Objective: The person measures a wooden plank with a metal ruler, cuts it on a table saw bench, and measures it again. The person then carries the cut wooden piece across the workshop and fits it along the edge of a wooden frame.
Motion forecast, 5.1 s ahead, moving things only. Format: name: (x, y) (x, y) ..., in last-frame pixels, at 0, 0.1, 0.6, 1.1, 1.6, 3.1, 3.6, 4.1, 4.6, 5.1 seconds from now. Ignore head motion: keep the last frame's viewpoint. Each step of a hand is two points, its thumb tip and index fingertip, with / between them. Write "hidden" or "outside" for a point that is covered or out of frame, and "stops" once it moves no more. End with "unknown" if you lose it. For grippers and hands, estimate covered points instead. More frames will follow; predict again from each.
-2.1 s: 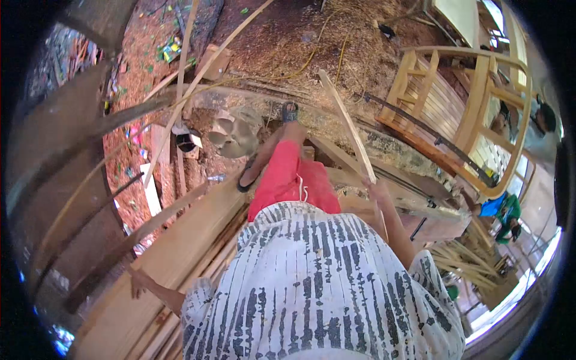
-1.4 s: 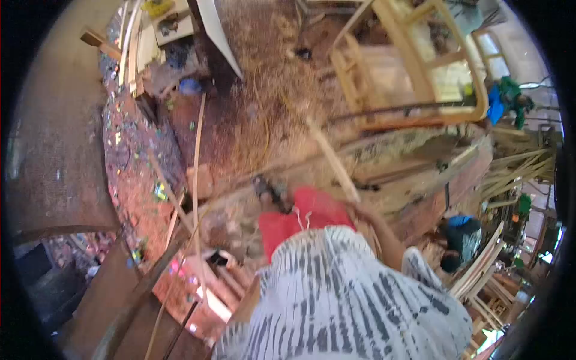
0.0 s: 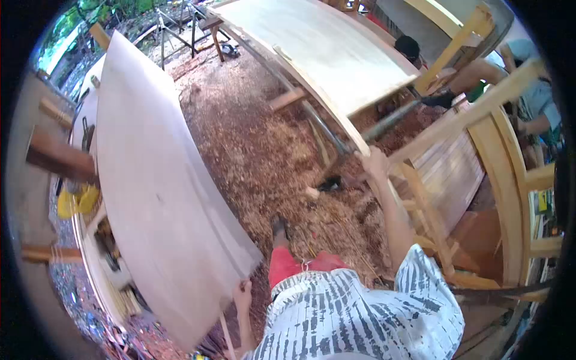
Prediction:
long narrow pale wooden strip: (349, 129) (323, 105) (319, 96) (319, 224) (311, 231) (288, 229) (289, 236) (296, 255) (286, 240) (279, 217)
left hand: (247, 276)/(246, 273) (226, 254)/(226, 254) (229, 110)/(228, 103) (298, 178)/(306, 163) (283, 186)/(291, 176) (260, 184)/(267, 169) (252, 168)/(259, 157) (288, 246)/(299, 225) (285, 243)/(291, 229) (225, 113)/(232, 98)
right hand: (355, 152)/(363, 149) (340, 124)/(353, 122) (345, 116)/(354, 113) (340, 264)/(351, 258) (336, 292)/(347, 290) (312, 286)/(321, 282) (322, 301)/(330, 294) (315, 296)/(331, 299) (316, 303)/(331, 301) (316, 301)/(329, 295)

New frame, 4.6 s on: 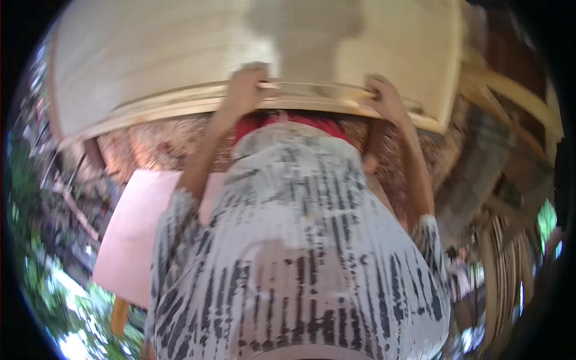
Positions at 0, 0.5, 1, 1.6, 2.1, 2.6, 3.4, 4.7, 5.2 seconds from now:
long narrow pale wooden strip: (275, 90) (249, 86) (257, 86) (292, 84) (309, 78) (326, 94) (313, 93) (299, 92) (298, 92)
left hand: (276, 93)/(265, 81) (142, 107)/(133, 98) (132, 111)/(124, 102) (129, 105)/(118, 103) (140, 78)/(129, 77) (218, 83)/(217, 71) (298, 95)/(299, 83) (268, 94)/(268, 82) (229, 96)/(229, 83)
right hand: (360, 103)/(369, 89) (357, 101)/(361, 86) (368, 102)/(373, 87) (363, 104)/(372, 85) (373, 100)/(383, 88) (371, 107)/(374, 97) (364, 104)/(367, 91) stops

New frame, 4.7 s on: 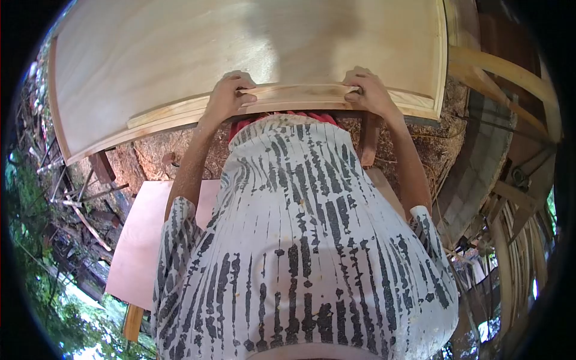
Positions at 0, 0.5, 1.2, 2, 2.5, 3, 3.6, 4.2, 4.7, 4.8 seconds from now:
long narrow pale wooden strip: (284, 93) (283, 93) (277, 92) (277, 92) (276, 92) (283, 92) (281, 92) (283, 90) (304, 91) (308, 89)
left hand: (254, 97)/(253, 86) (219, 104)/(218, 91) (206, 110)/(196, 97) (210, 112)/(203, 96) (211, 106)/(204, 94) (212, 107)/(206, 95) (211, 105)/(204, 96) (214, 104)/(204, 91) stops
right hand: (348, 96)/(348, 83) (350, 97)/(349, 84) (352, 98)/(350, 84) (347, 95)/(350, 82) (347, 96)/(350, 83) (352, 99)/(353, 84) (356, 97)/(358, 86) (350, 95)/(359, 84) (373, 94)/(377, 88) (388, 93)/(391, 88)

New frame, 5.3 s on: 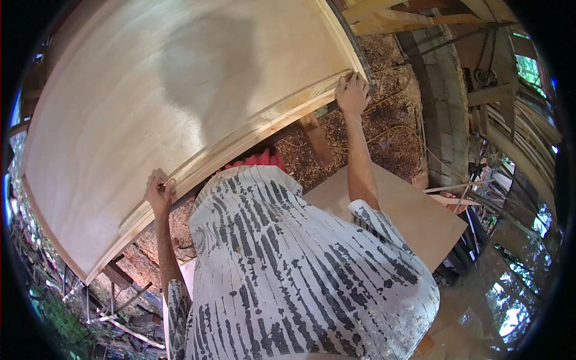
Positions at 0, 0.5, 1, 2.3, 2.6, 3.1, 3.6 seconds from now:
long narrow pale wooden strip: (232, 140) (211, 154) (182, 170) (152, 183) (155, 179) (157, 174) (159, 175)
left hand: (171, 180)/(165, 182) (183, 180)/(173, 172) (124, 211)/(118, 226) (131, 206)/(121, 205) (133, 202)/(123, 203) stops
right hand: (342, 79)/(357, 73) (292, 110)/(297, 88) (291, 109)/(286, 85) (196, 152)/(189, 144) (202, 146)/(195, 136) (202, 143)/(196, 132) (198, 146)/(194, 137)

